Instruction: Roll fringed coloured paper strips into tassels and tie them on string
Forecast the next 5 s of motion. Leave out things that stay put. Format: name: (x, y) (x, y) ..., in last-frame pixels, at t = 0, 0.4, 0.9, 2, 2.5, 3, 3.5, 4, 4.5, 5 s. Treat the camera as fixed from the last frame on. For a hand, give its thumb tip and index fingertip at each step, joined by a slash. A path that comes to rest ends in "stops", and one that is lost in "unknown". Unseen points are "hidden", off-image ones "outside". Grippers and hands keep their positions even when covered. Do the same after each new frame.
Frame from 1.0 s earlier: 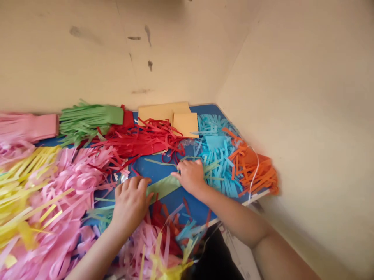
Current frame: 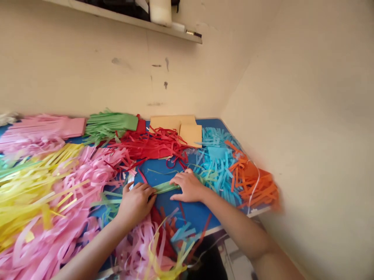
left hand: (155, 194)/(156, 195) (155, 193)/(153, 194) (154, 186)/(148, 193) (154, 185)/(159, 184) (150, 194)/(155, 191) (152, 186)/(148, 192) (156, 187)/(160, 187) (159, 185)/(158, 187) (149, 191)/(158, 190) (154, 192)/(154, 192)
right hand: (171, 194)/(171, 186) (173, 182)/(175, 184) (172, 179)/(176, 180) (167, 188)/(167, 185) (172, 184)/(172, 184) (172, 179)/(175, 180) (169, 182)/(170, 182) (167, 181)/(170, 183) (173, 183)/(172, 185) (175, 185)/(177, 186)

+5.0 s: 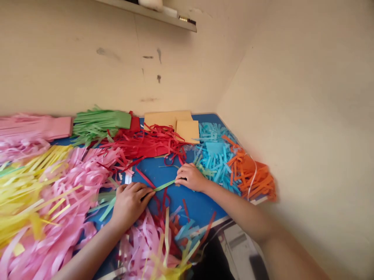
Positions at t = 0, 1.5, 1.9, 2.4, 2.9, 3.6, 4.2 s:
green fringed paper tassel: (164, 186) (195, 252) outside hidden hidden (159, 251) (158, 259)
left hand: (153, 191)/(154, 192) (156, 233)/(174, 225) (179, 267)/(183, 257) unknown
right hand: (174, 182)/(176, 183) (174, 230)/(178, 225) (185, 259)/(183, 242) (180, 179)/(178, 177) (191, 150)/(188, 149) (173, 220)/(176, 214) (170, 234)/(176, 223)

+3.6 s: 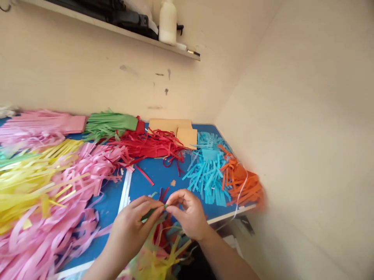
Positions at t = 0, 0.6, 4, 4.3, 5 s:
green fringed paper tassel: (152, 229) (151, 233) hidden hidden outside
white string: (241, 189) (241, 189) (224, 198) (186, 234) outside
left hand: (163, 207)/(164, 209) (164, 218)/(162, 215) unknown
right hand: (166, 207)/(169, 202) (163, 215)/(169, 209) (255, 167)/(251, 173) (194, 230)/(191, 247) outside

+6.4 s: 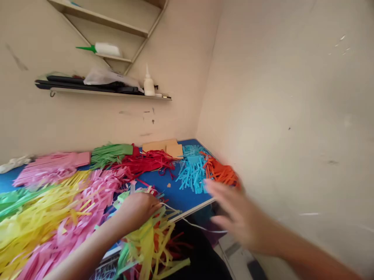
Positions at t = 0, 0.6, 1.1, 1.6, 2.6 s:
green fringed paper tassel: (133, 222) (170, 164) (190, 162) (201, 190) (210, 186)
multicoloured paper tassel bunch: (149, 241) (170, 204) (184, 196) (172, 214) (186, 206)
white string: (187, 220) (186, 157) (217, 173) (201, 202) (249, 112)
left hand: (161, 202)/(154, 213) (136, 239)/(142, 229) unknown
right hand: (190, 218)/(183, 192) (187, 148)/(187, 148) (204, 154)/(204, 155) (183, 182)/(187, 183) (330, 30)/(320, 46)

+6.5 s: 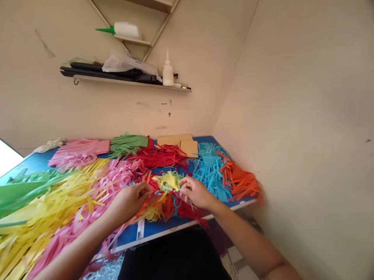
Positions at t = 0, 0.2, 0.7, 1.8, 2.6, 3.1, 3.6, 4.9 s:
green fringed paper tassel: (171, 183) (179, 178) (204, 191) (200, 192) (187, 180) (176, 166) (201, 152) hidden
multicoloured paper tassel bunch: (167, 198) (167, 197) (182, 202) (178, 187) (168, 166) (167, 171) (214, 167) (160, 241)
white string: (192, 208) (210, 216) (183, 170) (185, 165) (175, 147) (197, 218) (221, 210) (174, 198)
left hand: (148, 194)/(147, 200) (151, 181)/(148, 185) (171, 169)/(168, 171) (180, 170)/(175, 171) (169, 156)/(167, 159) (179, 184)/(175, 173) (156, 234)/(163, 222) (166, 209)/(163, 200)
right hand: (182, 192)/(178, 188) (186, 186)/(183, 179) (192, 171)/(192, 171) (182, 168)/(181, 168) (178, 155)/(178, 162) (176, 173)/(175, 180) (213, 158)/(213, 161) (186, 201)/(183, 202)

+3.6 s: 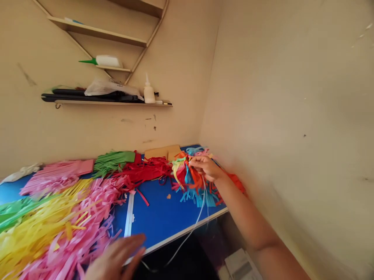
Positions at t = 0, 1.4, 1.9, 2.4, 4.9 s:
multicoloured paper tassel bunch: (192, 171) (139, 247) (137, 229) (134, 211) (130, 183)
white string: (200, 210) (155, 205) (178, 234) (155, 201) (154, 188)
left hand: (138, 245)/(146, 232) (145, 215)/(145, 209) unknown
right hand: (190, 163)/(192, 166) (165, 206)/(164, 208) (255, 242)/(257, 247) (152, 215)/(152, 184) (180, 178)/(176, 182)

